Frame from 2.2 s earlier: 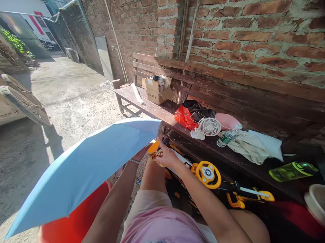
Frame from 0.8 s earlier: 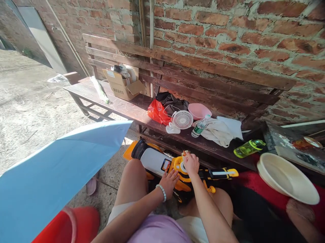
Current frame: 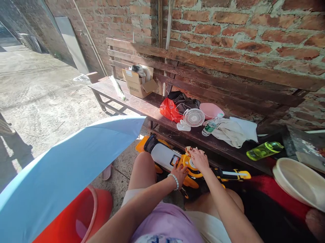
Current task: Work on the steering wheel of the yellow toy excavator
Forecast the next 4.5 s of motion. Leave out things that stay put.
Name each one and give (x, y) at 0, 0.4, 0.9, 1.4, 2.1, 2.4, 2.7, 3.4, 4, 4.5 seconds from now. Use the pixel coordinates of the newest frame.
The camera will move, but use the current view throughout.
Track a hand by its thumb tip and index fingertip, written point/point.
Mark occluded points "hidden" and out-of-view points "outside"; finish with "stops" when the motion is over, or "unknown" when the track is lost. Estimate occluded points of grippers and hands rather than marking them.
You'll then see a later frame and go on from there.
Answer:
yellowish patterned cleaning cloth: (189, 151) (202, 162) (193, 163) (183, 162) (191, 158) (183, 156) (202, 160) (189, 166) (192, 174) (185, 154)
left hand: (181, 188)/(189, 173) (183, 188)/(189, 173) (180, 185)/(188, 170) (181, 180)/(186, 177) (184, 185)/(191, 172) (183, 182)/(191, 171) (182, 184)/(190, 171) (180, 183)/(189, 170) stops
right hand: (193, 158)/(188, 152) (200, 167)/(200, 167) (195, 165)/(193, 160) (186, 168)/(181, 164) (195, 165)/(190, 156) (188, 160)/(183, 156) (203, 164)/(201, 161) (191, 170)/(190, 163) (195, 184)/(191, 178) (183, 163)/(178, 161)

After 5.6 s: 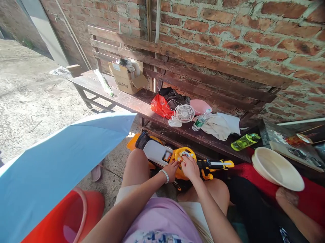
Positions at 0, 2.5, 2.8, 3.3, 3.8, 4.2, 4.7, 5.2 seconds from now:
yellowish patterned cleaning cloth: (182, 159) (186, 159) (178, 150) (186, 165) (190, 155) (190, 157) stops
right hand: (184, 163)/(182, 157) (185, 166)/(183, 161) (179, 156)/(177, 151) (188, 169)/(185, 166) (190, 160)/(191, 158) (188, 163)/(189, 161) stops

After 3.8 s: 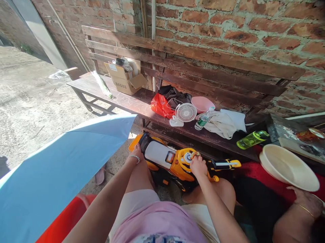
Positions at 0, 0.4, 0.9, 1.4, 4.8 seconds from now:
yellowish patterned cleaning cloth: (194, 156) (194, 158) (193, 158) (193, 159) (188, 170)
right hand: (193, 161)/(194, 159) (192, 164)/(193, 162) (191, 164)/(193, 161) (192, 164)/(193, 161) (190, 175)/(187, 175)

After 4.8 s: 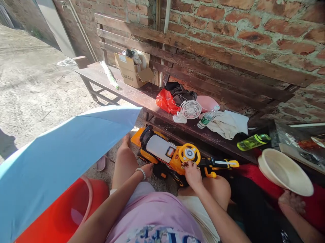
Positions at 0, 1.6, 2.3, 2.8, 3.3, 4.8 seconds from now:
yellow toy excavator: (178, 158) (178, 158) (178, 156) (174, 159) hidden (168, 161)
yellowish patterned cleaning cloth: (187, 165) (193, 154) (194, 167) (187, 169) (180, 168) (177, 161)
right hand: (188, 169)/(185, 169) (192, 158)/(193, 157) (193, 163)/(192, 162) (187, 165)/(185, 160) (180, 168)/(178, 162) (173, 168)/(175, 163)

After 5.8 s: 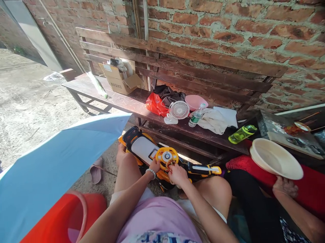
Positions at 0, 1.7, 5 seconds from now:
yellowish patterned cleaning cloth: (170, 165) (156, 155) (161, 155)
right hand: (171, 171)/(170, 168) (158, 162)/(154, 161) (166, 156)/(163, 155)

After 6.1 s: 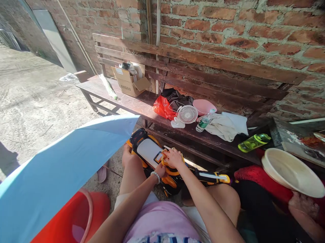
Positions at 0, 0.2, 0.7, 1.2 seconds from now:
yellowish patterned cleaning cloth: (165, 156) (171, 154) (172, 169) (162, 160)
right hand: (167, 159)/(164, 154) (172, 158)/(171, 153) (171, 181)/(171, 174) (164, 167)/(161, 162)

